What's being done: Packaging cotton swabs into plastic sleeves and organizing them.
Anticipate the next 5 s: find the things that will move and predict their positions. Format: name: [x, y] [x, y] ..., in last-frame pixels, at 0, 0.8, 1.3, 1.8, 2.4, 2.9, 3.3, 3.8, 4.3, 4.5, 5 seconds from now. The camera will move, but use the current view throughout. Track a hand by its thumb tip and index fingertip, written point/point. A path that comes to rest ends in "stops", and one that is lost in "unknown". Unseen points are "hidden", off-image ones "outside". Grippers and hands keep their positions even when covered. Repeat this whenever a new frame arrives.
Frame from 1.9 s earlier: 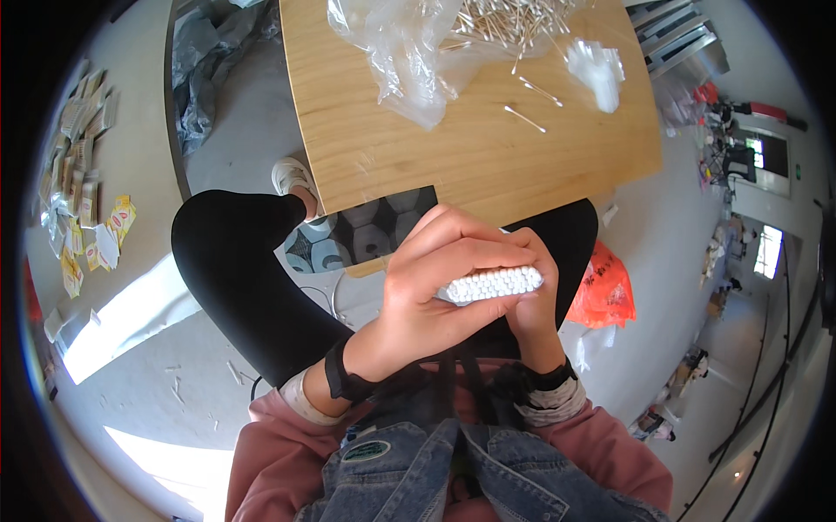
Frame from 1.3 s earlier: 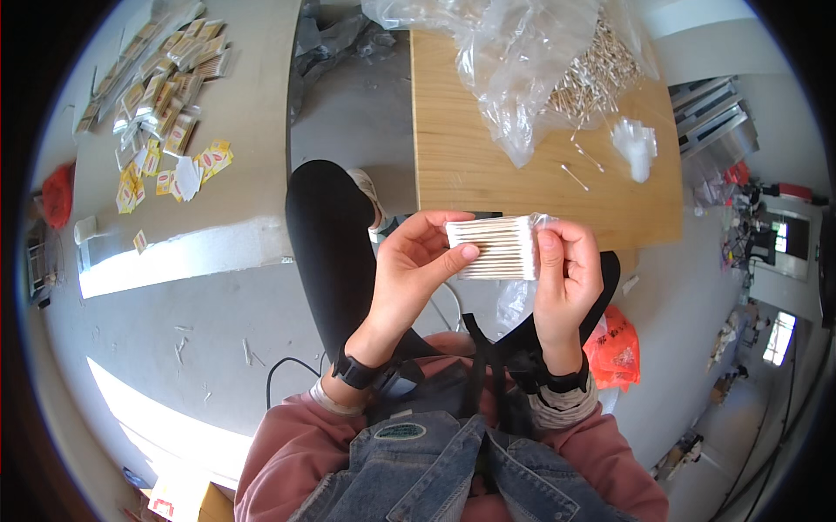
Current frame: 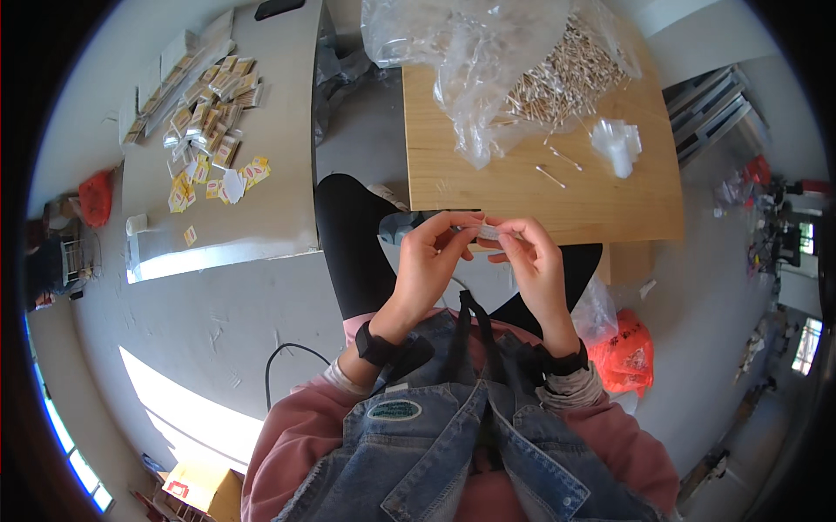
clear packet of cotton swabs: [486, 234] [500, 232] [469, 209] [385, 212] [388, 232] [274, 164] [179, 125] [185, 123] hidden hidden hidden
left hand: [473, 234]/[477, 225] [491, 227]/[493, 222] [452, 206]/[452, 199] [372, 216]/[371, 211] [386, 237]/[385, 228] [269, 168]/[270, 163] [197, 121]/[195, 115] [223, 203]/[218, 202] [368, 251]/[367, 239] [385, 269]/[383, 254] [413, 275]/[415, 258]
right hand: [502, 234]/[497, 230] [513, 229]/[509, 223] [501, 198]/[495, 193] [415, 213]/[410, 194] [413, 220]/[413, 217] [446, 177]/[444, 160] [447, 186]/[441, 171] [447, 182]/[440, 168] [508, 180]/[509, 172] [603, 170]/[625, 157] [597, 136]/[597, 133]

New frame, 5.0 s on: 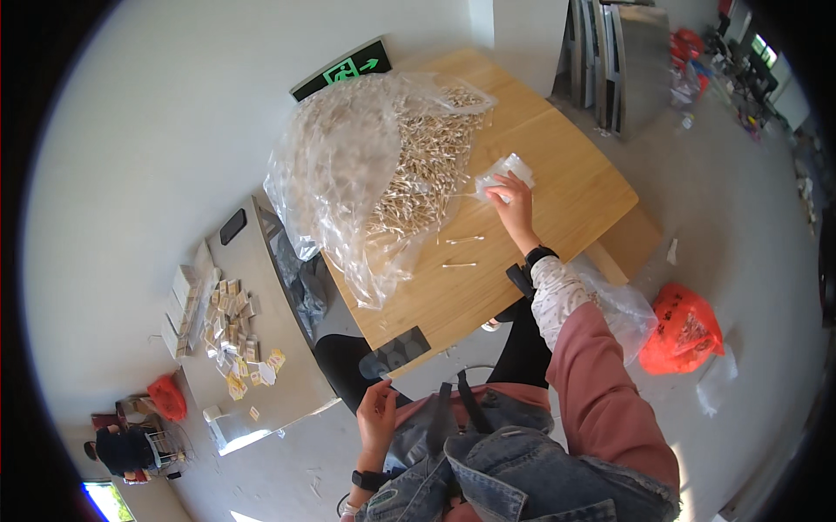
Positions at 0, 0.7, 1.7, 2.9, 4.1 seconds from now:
empty clear plastic sleeve: [491, 189] [437, 340] [420, 369] [378, 401] [369, 346]
left hand: [393, 393]/[388, 381] [424, 360]/[430, 350] [418, 368]/[418, 373] [388, 404]/[370, 392] [379, 380]/[360, 332]
right hand: [489, 191]/[488, 188] [445, 328]/[447, 326] [426, 363]/[420, 360] [408, 418]/[407, 406] [455, 380]/[450, 366]

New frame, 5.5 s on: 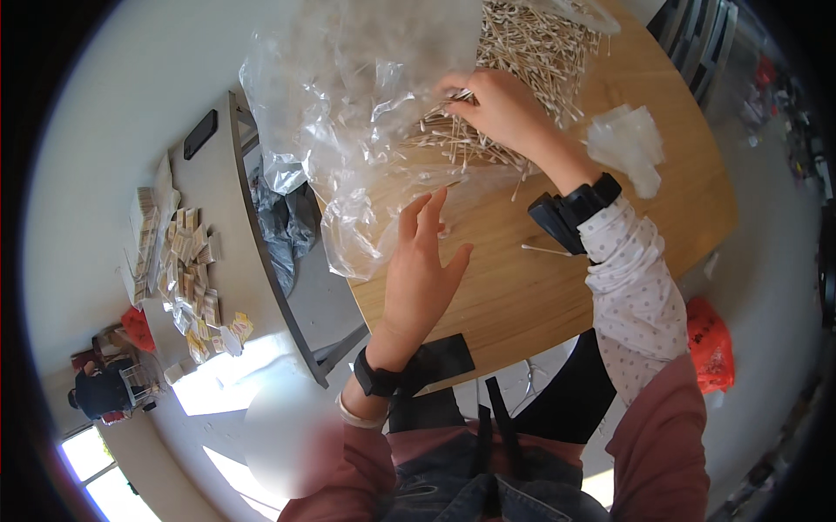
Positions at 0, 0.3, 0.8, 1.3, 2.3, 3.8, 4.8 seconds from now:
handful of cotton swabs: [457, 104] [487, 189] [505, 221] [512, 226] [512, 226] [519, 244] [512, 270]
single cotton swab: [545, 249] [545, 249] [545, 249] [633, 222] hidden hidden hidden
left hand: [465, 250]/[445, 193] [435, 220]/[433, 179] [458, 281]/[437, 236] [447, 309]/[428, 298] [463, 290]/[454, 288] [486, 266]/[486, 263] [487, 288]/[486, 284]
right hand: [451, 111]/[443, 90] [513, 189]/[502, 173] [538, 228]/[540, 197] [629, 221]/[637, 213] [503, 286]/[502, 264] [561, 229]/[557, 223] [560, 244]/[563, 242]

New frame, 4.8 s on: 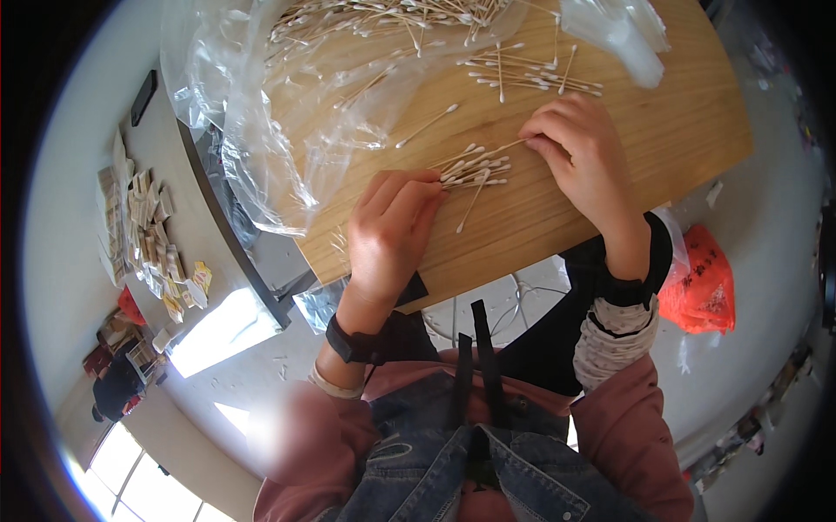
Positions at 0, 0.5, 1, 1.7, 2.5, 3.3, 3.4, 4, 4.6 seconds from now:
handful of cotton swabs: [468, 170] [461, 173] [460, 179] [472, 174] [465, 171] [476, 207] [475, 203] [471, 176] [455, 175]
left hand: [437, 194]/[433, 190] [445, 203]/[442, 167] [513, 228]/[454, 146] [520, 236]/[464, 151] [518, 226]/[451, 144] [531, 272]/[475, 184] unknown
right hand: [531, 137]/[534, 134] [500, 161]/[484, 153] [533, 190]/[542, 192] [538, 129]/[542, 133] [676, 226]/[681, 226] [525, 138]/[524, 139] [516, 141]/[511, 140] [515, 199]/[506, 131] [501, 195]/[499, 190]

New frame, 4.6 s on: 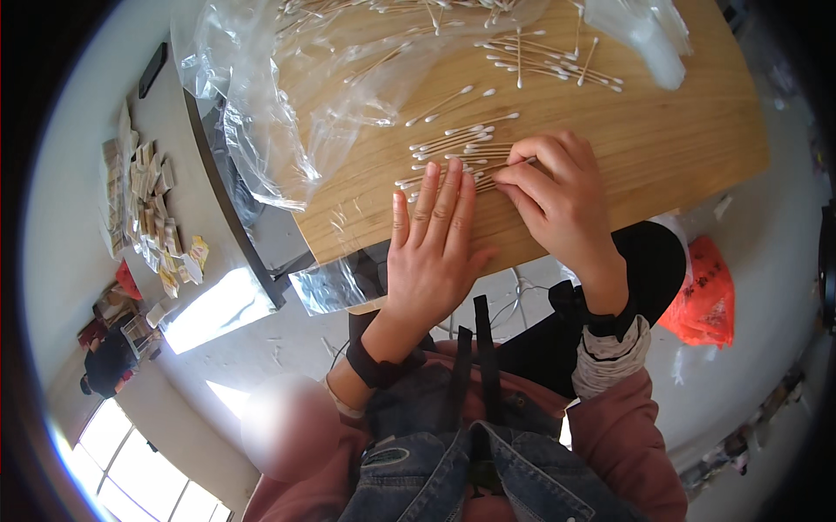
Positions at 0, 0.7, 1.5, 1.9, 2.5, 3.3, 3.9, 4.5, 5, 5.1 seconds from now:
left hand: [492, 251]/[461, 175] [407, 198]/[386, 152] unknown
right hand: [511, 184]/[509, 177] [517, 176]/[517, 164] [527, 160]/[527, 155] [539, 218]/[541, 218] [503, 201]/[506, 189] [566, 149]/[546, 104] [555, 156]/[524, 101] [623, 166]/[579, 104] [605, 149]/[552, 97] [582, 146]/[528, 98]

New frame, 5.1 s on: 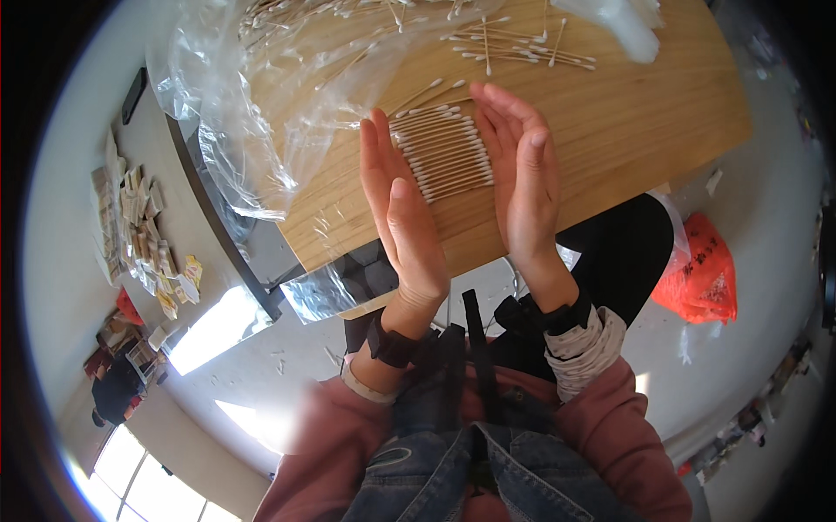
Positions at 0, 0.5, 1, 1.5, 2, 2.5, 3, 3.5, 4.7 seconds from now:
handful of cotton swabs: [441, 153] [444, 153] [445, 150] [447, 152] [447, 157] [448, 160] [453, 166] [454, 167] [443, 193]
left hand: [401, 178]/[362, 119] [497, 214]/[433, 131] unknown
right hand: [552, 127]/[495, 87] [533, 146]/[519, 142] [511, 170]/[504, 177] [515, 163]/[503, 167] [521, 151]/[501, 157] [511, 147]/[497, 153] [509, 142]/[493, 145] [507, 138]/[487, 137] [476, 121]/[477, 91]

